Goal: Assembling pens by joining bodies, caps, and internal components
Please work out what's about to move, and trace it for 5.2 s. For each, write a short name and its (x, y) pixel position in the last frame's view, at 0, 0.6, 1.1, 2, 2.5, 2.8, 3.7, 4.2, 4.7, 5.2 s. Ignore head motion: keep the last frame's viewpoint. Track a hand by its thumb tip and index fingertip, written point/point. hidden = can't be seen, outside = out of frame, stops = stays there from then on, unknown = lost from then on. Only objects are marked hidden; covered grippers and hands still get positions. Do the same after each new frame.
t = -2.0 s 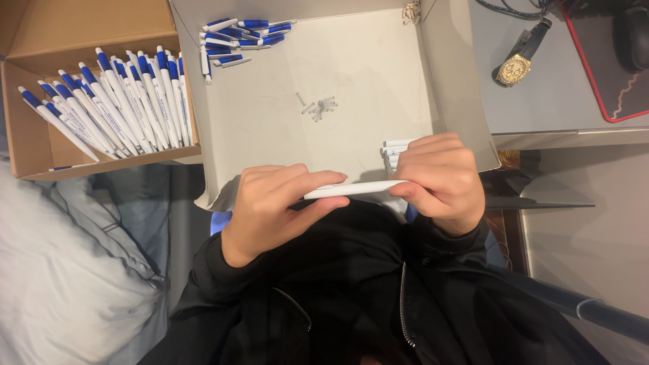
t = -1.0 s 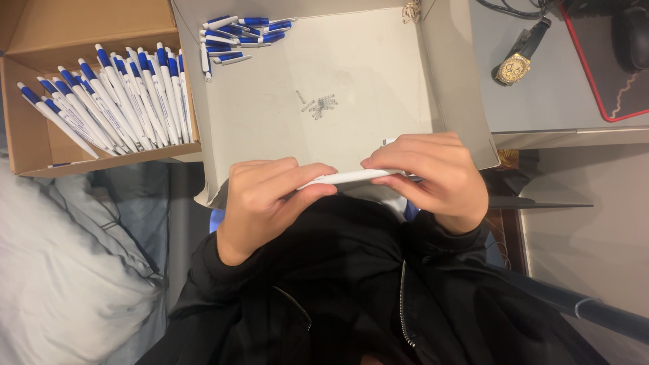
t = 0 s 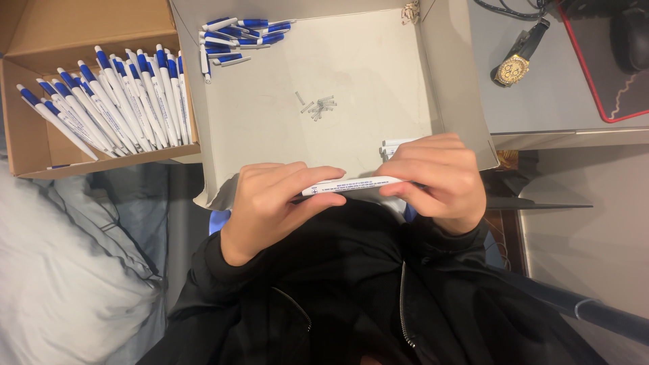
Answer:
white pen with blue cap: (345, 186) (346, 186) (354, 172) (353, 171) (239, 150) (78, 181) (44, 130) (102, 72) (112, 64) (87, 81)
left hand: (341, 197)/(342, 174) (344, 200)/(341, 176) (300, 171)/(316, 157) (310, 171)/(317, 156) (200, 160)/(178, 154) outside/(34, 180) outside/(26, 117) (115, 66)/(74, 38) (127, 91)/(131, 72) (127, 86)/(110, 89)
right hand: (381, 186)/(378, 183) (384, 188)/(385, 188) (404, 175)/(396, 167) (398, 171)/(393, 168) (393, 154)/(385, 156) (389, 153)/(382, 156) (385, 152)/(379, 157) stops

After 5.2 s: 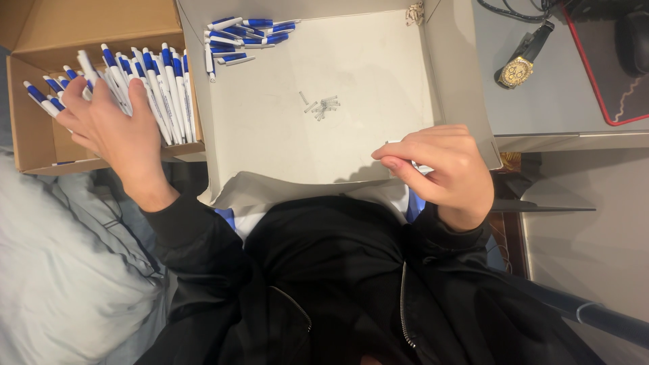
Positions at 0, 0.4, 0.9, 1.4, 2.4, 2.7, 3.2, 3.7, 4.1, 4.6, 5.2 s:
white pen barrel: (412, 141) (412, 141) (412, 141) (412, 141) (401, 133) (397, 128) (395, 127) (392, 125) (392, 126) (390, 125) (412, 160)
left hand: (133, 84)/(116, 86) (140, 84)/(107, 74) (145, 80)/(127, 60) (279, 135)/(275, 135) (273, 179)/(271, 184) (273, 180)/(270, 185) (297, 158)/(291, 158) (296, 87)/(288, 85) (299, 89)/(286, 90) (282, 81)/(274, 86) (320, 138)/(314, 156)
right hand: (388, 154)/(380, 158) (387, 155)/(381, 158) (410, 156)/(405, 155) (403, 134)/(399, 130) (403, 140)/(400, 137) (399, 134)/(397, 131) (397, 132)/(395, 130) (396, 129)/(391, 125) (391, 133)/(383, 124) (392, 127)/(380, 124) (386, 156)/(382, 137)

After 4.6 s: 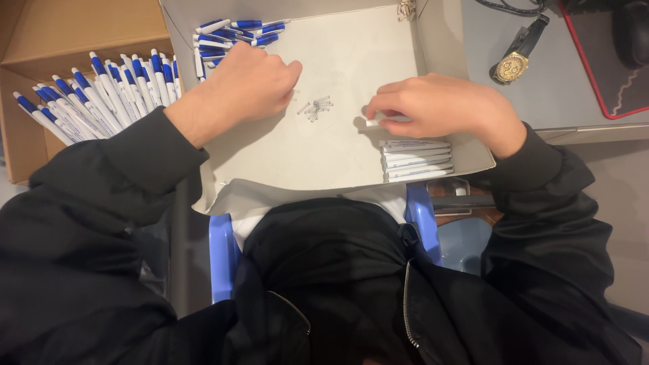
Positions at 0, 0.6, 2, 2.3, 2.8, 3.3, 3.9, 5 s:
white pen barrel: (381, 123) (400, 154) (380, 314) (373, 322) (520, 260) (450, 248) (415, 211) (404, 205)
small metal spring: (294, 94) hidden (346, 277) (398, 254) (464, 224) (390, 202) (358, 186) (354, 184)
left hand: (276, 80)/(267, 85) (313, 137)/(307, 156) (337, 272)/(307, 286) (346, 287)/(319, 278) (174, 322)/(222, 283) (312, 204)/(313, 197) (331, 185)/(332, 170) (332, 186)/(329, 169)
right hand: (388, 124)/(376, 121) (381, 154)/(377, 135) (362, 275)/(361, 256) (367, 292)/(366, 268) (479, 222)/(485, 229) (403, 197)/(406, 196) (377, 182)/(382, 182) (373, 179)/(376, 181)

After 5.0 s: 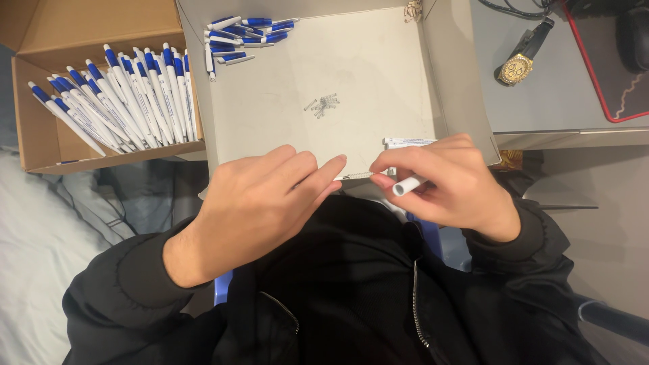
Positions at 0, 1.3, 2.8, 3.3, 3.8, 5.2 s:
white pen barrel: (409, 186) (383, 162) (339, 143) (334, 150) hidden (332, 128)
small metal spring: (358, 175) (354, 161) hidden hidden hidden hidden
thin white ink refill: (335, 179) (330, 164) hidden hidden hidden hidden
left hand: (336, 177)/(334, 161) (326, 152)/(327, 161) (325, 140)/(312, 137) (317, 133)/(316, 143) (296, 115)/(314, 137) (331, 125)/(323, 134)
right hand: (377, 172)/(380, 174) (378, 167)/(369, 155) unknown

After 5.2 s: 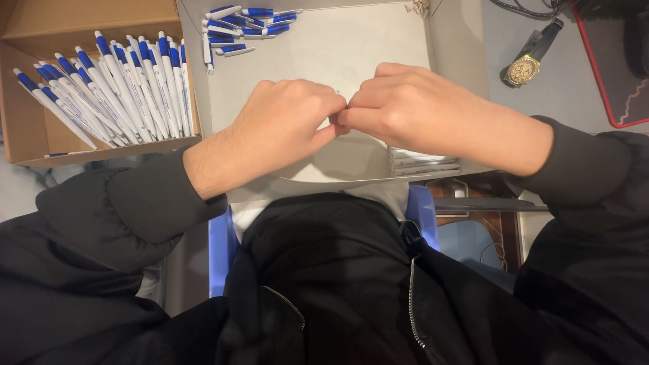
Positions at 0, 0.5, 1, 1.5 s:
left hand: (337, 121)/(328, 130) (244, 43)/(239, 39) (248, 23)/(246, 29) (263, 25)/(253, 28)
right hand: (359, 109)/(348, 122) (350, 129)/(335, 119) (343, 129)/(333, 121) (344, 133)/(333, 123)

